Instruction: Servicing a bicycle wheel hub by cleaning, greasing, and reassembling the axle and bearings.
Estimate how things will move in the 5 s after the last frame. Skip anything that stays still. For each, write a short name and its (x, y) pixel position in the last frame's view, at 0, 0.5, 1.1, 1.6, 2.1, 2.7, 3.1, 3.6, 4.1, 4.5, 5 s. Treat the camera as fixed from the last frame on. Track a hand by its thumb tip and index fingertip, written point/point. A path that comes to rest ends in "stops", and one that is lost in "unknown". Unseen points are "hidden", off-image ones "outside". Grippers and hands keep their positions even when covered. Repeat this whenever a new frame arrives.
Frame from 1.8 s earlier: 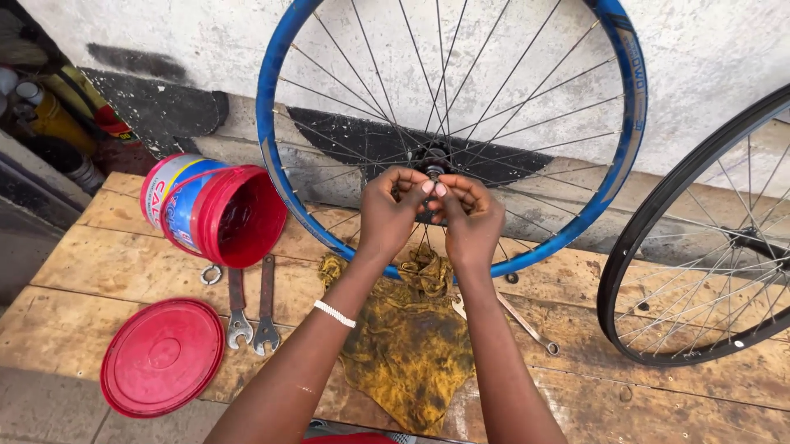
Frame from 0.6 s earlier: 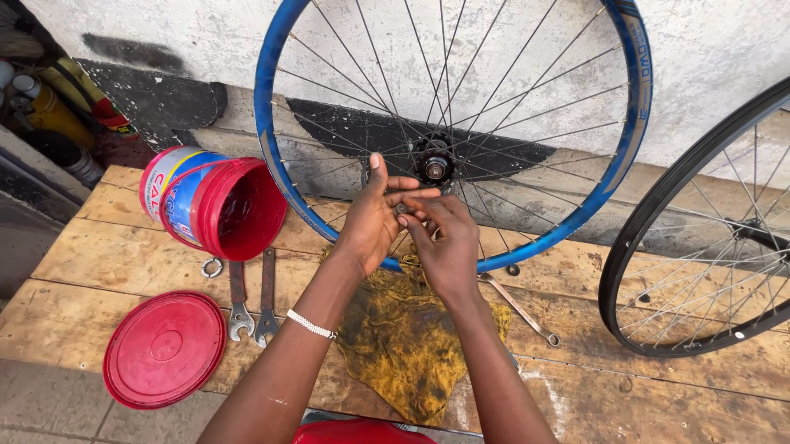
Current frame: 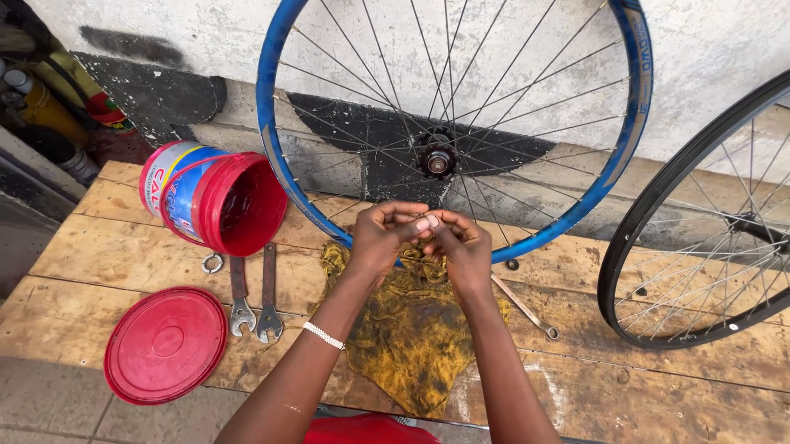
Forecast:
dirty yellow rag: (410, 327) (407, 329) (404, 336) (406, 341) (404, 342) (393, 339) stops
small metal axle nut: (426, 228) (395, 252) hidden hidden hidden hidden hidden hidden hidden hidden hidden
left hand: (428, 222)/(424, 208) (405, 244)/(406, 241) (417, 260)/(418, 254) (419, 265)/(418, 255) (409, 255)/(413, 247) (402, 244)/(406, 234) (408, 251)/(411, 251) (404, 240)/(410, 235) (416, 262)/(413, 252) (415, 249)/(413, 242) (411, 243)/(411, 236)
right hand: (434, 220)/(430, 215) (441, 260)/(442, 257) (445, 263)/(437, 257) (421, 271)/(425, 255) (420, 259)/(410, 252) (408, 266)/(404, 259) (432, 255)/(415, 265) (415, 246)/(404, 244) (428, 242)/(414, 252) (422, 236)/(423, 265) (424, 236)/(410, 255)

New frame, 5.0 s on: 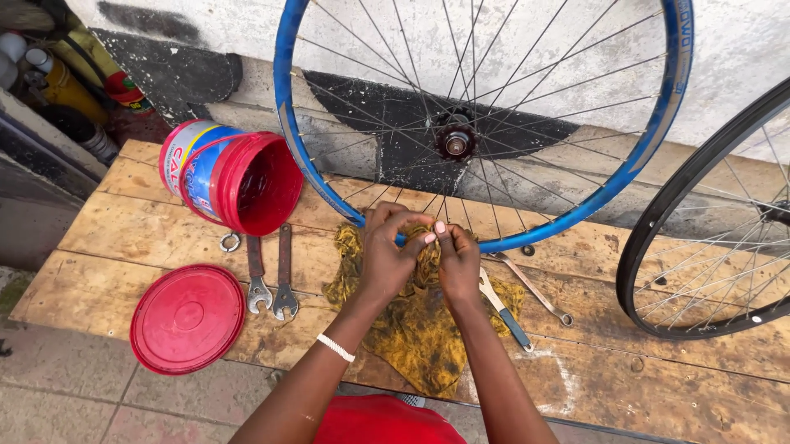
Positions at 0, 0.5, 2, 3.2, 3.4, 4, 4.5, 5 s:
blue-rimmed bicycle wheel: (456, 136) (456, 136) (456, 136) (456, 136) (456, 136) (456, 136) (457, 126) (438, 149)
small metal axle nut: hidden hidden hidden (448, 204) (465, 176) (455, 144) (454, 141) (444, 171)
left hand: (429, 226)/(430, 218) (430, 240)/(429, 232) (339, 219)/(342, 219) (446, 198)/(451, 197) (433, 171)/(437, 168) (396, 89)/(402, 89) (430, 146)/(430, 132) (401, 182)/(414, 159)
right hand: (442, 219)/(428, 238) (444, 226)/(431, 251) (465, 245)/(475, 246) (450, 206)/(455, 187) (465, 176)/(472, 159) (454, 152)/(460, 146) (449, 149)/(458, 151) (441, 173)/(456, 175)

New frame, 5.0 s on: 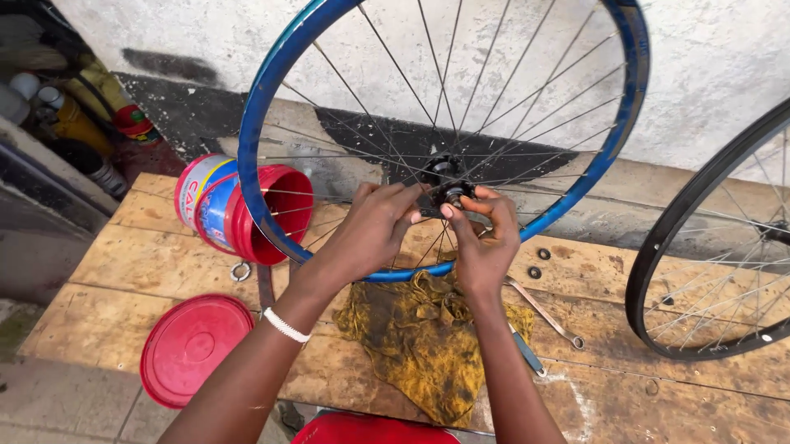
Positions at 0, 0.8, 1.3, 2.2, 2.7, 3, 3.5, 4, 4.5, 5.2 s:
blue-rimmed bicycle wheel: (447, 180) (470, 211) (473, 215) (452, 210) (447, 210) (443, 212) (442, 209) stops
small metal axle nut: (454, 201) (482, 238) (490, 246) (468, 230) (466, 233) (464, 237) (461, 231) (460, 227) (454, 223) (454, 222)
left hand: (414, 213)/(425, 191) (363, 178)/(416, 163) (436, 205)/(449, 181) (441, 203)/(420, 183) (434, 203)/(419, 184) (429, 204)/(417, 184) (426, 202)/(416, 182) stops
right hand: (451, 203)/(466, 204) (474, 246)/(495, 248) (483, 259)/(500, 252) (458, 236)/(474, 235) (468, 244)/(476, 227) (464, 246)/(475, 230) (461, 239)/(469, 231) (476, 225)/(451, 248) (468, 224)/(448, 255) (455, 225)/(454, 249)

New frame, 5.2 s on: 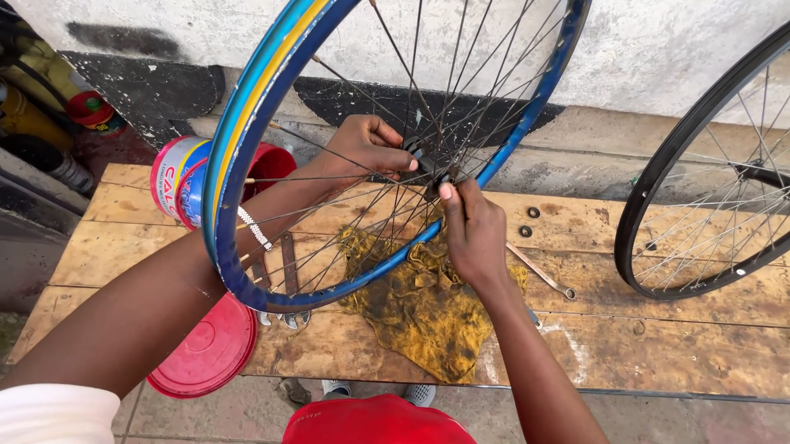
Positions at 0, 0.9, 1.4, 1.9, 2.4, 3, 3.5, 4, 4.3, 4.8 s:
right hand: (448, 185)/(447, 210) (452, 181)/(438, 213) (460, 178)/(438, 211) (442, 195)/(451, 195) (453, 183)/(440, 211) (445, 184)/(439, 206) (444, 184)/(435, 204) (437, 185)/(446, 182) (441, 179)/(446, 199) (433, 189)/(445, 197)

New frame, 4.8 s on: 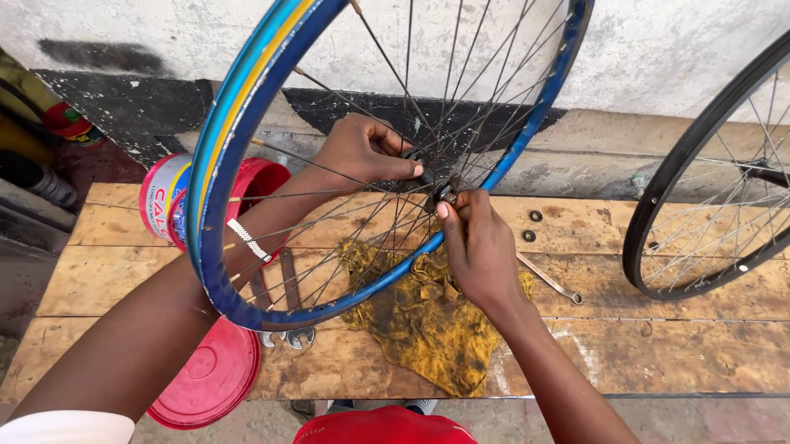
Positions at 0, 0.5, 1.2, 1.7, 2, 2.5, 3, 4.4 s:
blue-rimmed bicycle wheel: (428, 179) (428, 177) (430, 179) (428, 180) (429, 179) (426, 179) (428, 181) (426, 150)
small metal axle nut: (447, 195) (447, 192) (448, 195) (447, 195) (448, 194) (444, 195) (448, 196) (428, 159)
left hand: (415, 167)/(413, 152) (417, 167)/(413, 151) (415, 169)/(410, 153) (417, 167)/(411, 153) (416, 166)/(410, 153) (416, 166)/(410, 156) (419, 169)/(412, 156) (298, 137)/(309, 149)
right hand: (443, 207)/(454, 214) (453, 198)/(448, 210) (459, 197)/(457, 210) (457, 201)/(447, 216) (459, 193)/(443, 218) (460, 203)/(448, 217) (457, 203)/(447, 216) (424, 196)/(443, 176)

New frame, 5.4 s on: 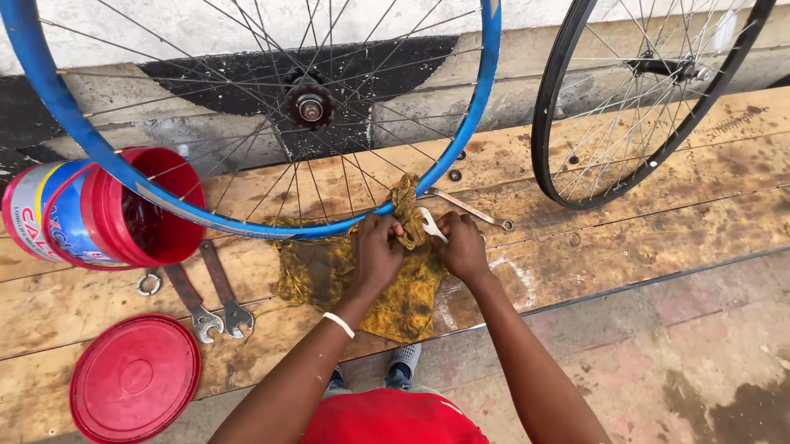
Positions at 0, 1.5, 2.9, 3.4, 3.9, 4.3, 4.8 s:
dirty yellow rag: (368, 277) (385, 278) (362, 276) (353, 289) (351, 293) (355, 284) (352, 284)
blue-handled cone wrench: (444, 239) (439, 299) (344, 345) (365, 268) (364, 255) stops
left hand: (394, 243)/(398, 236) (391, 239)/(397, 240) (305, 197)/(343, 206) (329, 203)/(355, 203) (329, 206)/(359, 228) (313, 207)/(306, 226) (350, 219)/(330, 198)
right hand: (433, 240)/(441, 229) (407, 235)/(397, 253) (348, 256)/(346, 240) (378, 245)/(374, 229) (376, 236)/(378, 224) (368, 241)/(367, 227) (361, 243)/(360, 248)

